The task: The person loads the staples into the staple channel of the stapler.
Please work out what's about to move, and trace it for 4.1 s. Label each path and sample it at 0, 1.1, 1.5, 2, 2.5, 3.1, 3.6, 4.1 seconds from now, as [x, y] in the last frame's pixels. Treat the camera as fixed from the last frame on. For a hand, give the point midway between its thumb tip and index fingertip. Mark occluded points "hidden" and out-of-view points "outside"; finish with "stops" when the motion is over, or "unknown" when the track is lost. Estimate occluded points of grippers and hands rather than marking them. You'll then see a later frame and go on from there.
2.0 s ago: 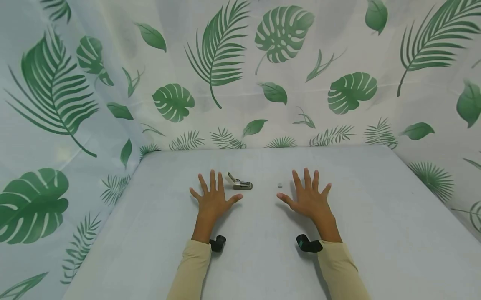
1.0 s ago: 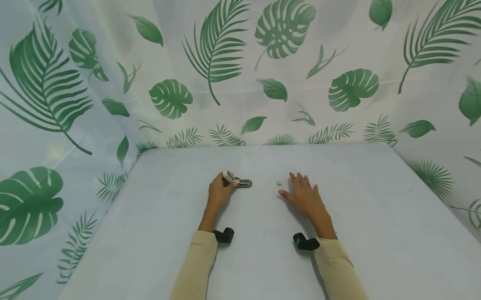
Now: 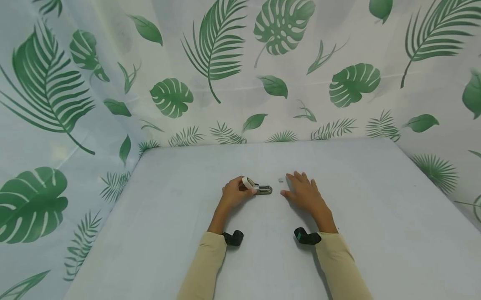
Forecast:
short silver staple strip: [280, 179] [280, 179] [280, 179] [281, 179] [282, 179] [263, 185] stops
right hand: [293, 183] [288, 179] [288, 179] [289, 179] [289, 179] [271, 184] [269, 185] [268, 186]

